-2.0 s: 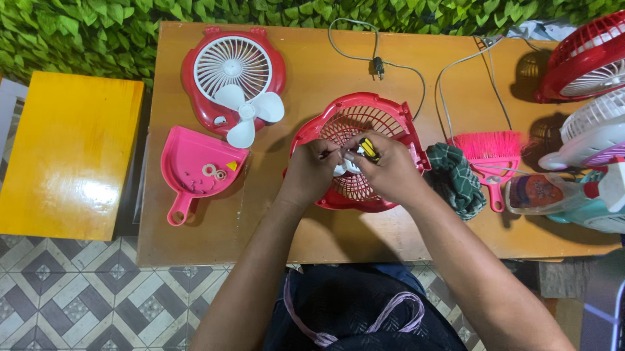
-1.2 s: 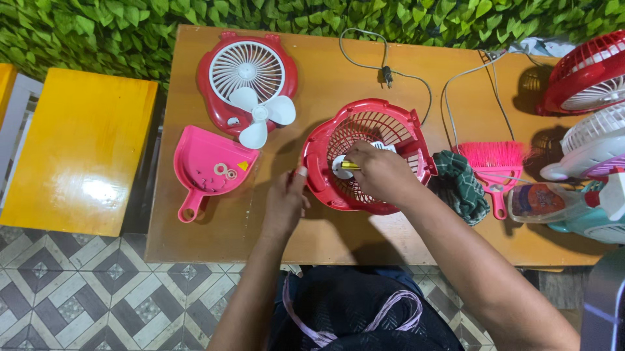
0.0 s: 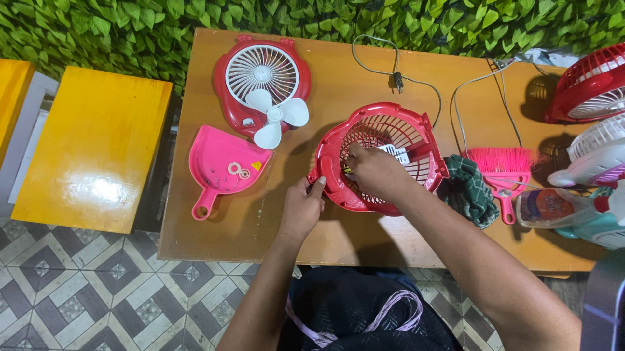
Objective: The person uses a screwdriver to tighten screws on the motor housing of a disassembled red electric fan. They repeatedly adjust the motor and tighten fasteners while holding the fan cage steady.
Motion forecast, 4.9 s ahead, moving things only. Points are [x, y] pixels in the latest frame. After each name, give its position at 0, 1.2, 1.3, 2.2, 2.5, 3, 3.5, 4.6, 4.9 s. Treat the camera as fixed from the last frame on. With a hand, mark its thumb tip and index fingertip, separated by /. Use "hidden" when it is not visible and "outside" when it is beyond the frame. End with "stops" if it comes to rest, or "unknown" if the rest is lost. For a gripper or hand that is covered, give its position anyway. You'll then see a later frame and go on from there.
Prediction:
yellow and black screwdriver: [349, 173] [348, 172] [349, 172] [417, 171] [402, 176] [395, 176] [379, 170] [362, 158] [362, 163]
right hand: [356, 176]/[353, 168] [356, 176]/[354, 166] [356, 177]/[355, 166] [405, 170]/[406, 168] [392, 176]/[391, 172] [388, 177]/[388, 172] [372, 174]/[378, 167] [357, 160]/[373, 151] [360, 158]/[372, 154]

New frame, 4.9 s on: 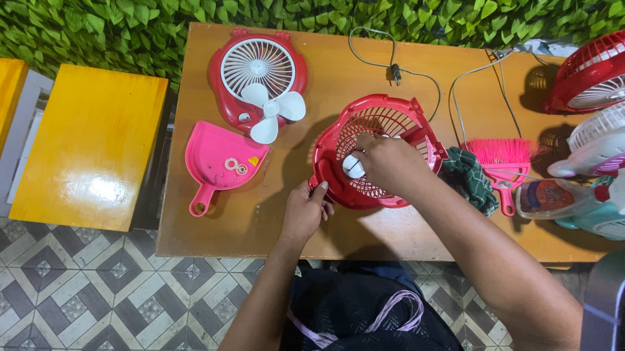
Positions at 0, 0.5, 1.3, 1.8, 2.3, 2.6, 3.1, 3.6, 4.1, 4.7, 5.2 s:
yellow and black screwdriver: [358, 160] [368, 158] [364, 161] [367, 155] [367, 153] [362, 152] [369, 167] [359, 164] [367, 162] [375, 161] [381, 164]
left hand: [325, 184]/[332, 186] [325, 183]/[331, 185] [325, 183]/[332, 185] [325, 184]/[332, 185] [325, 184]/[332, 186] [325, 184]/[331, 185] [327, 184]/[332, 188] [328, 185]/[332, 191] [326, 184]/[331, 187] [329, 184]/[334, 188] [349, 173]/[336, 143]
right hand: [356, 155]/[368, 151] [359, 157]/[370, 149] [359, 163]/[369, 157] [355, 159]/[373, 150] [358, 151]/[366, 149] [353, 152]/[365, 150] [370, 163]/[384, 165] [361, 159]/[376, 151] [369, 166]/[372, 158] [368, 166]/[379, 152] [376, 171]/[376, 161]

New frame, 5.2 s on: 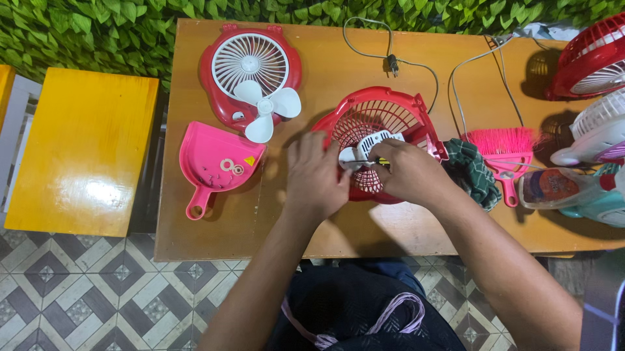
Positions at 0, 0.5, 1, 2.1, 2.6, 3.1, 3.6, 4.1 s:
yellow and black screwdriver: [378, 162] [381, 162] [465, 197] hidden hidden hidden hidden hidden
left hand: [346, 172]/[331, 142] [345, 172]/[341, 163] [353, 165]/[354, 167] [350, 164]/[350, 167] [347, 164]/[347, 164] stops
right hand: [373, 169]/[372, 159] [374, 167]/[375, 160] [469, 178]/[476, 170] [426, 166]/[424, 167] [421, 165]/[420, 166] [421, 165]/[420, 166] [418, 167]/[418, 168] [421, 162]/[420, 163]

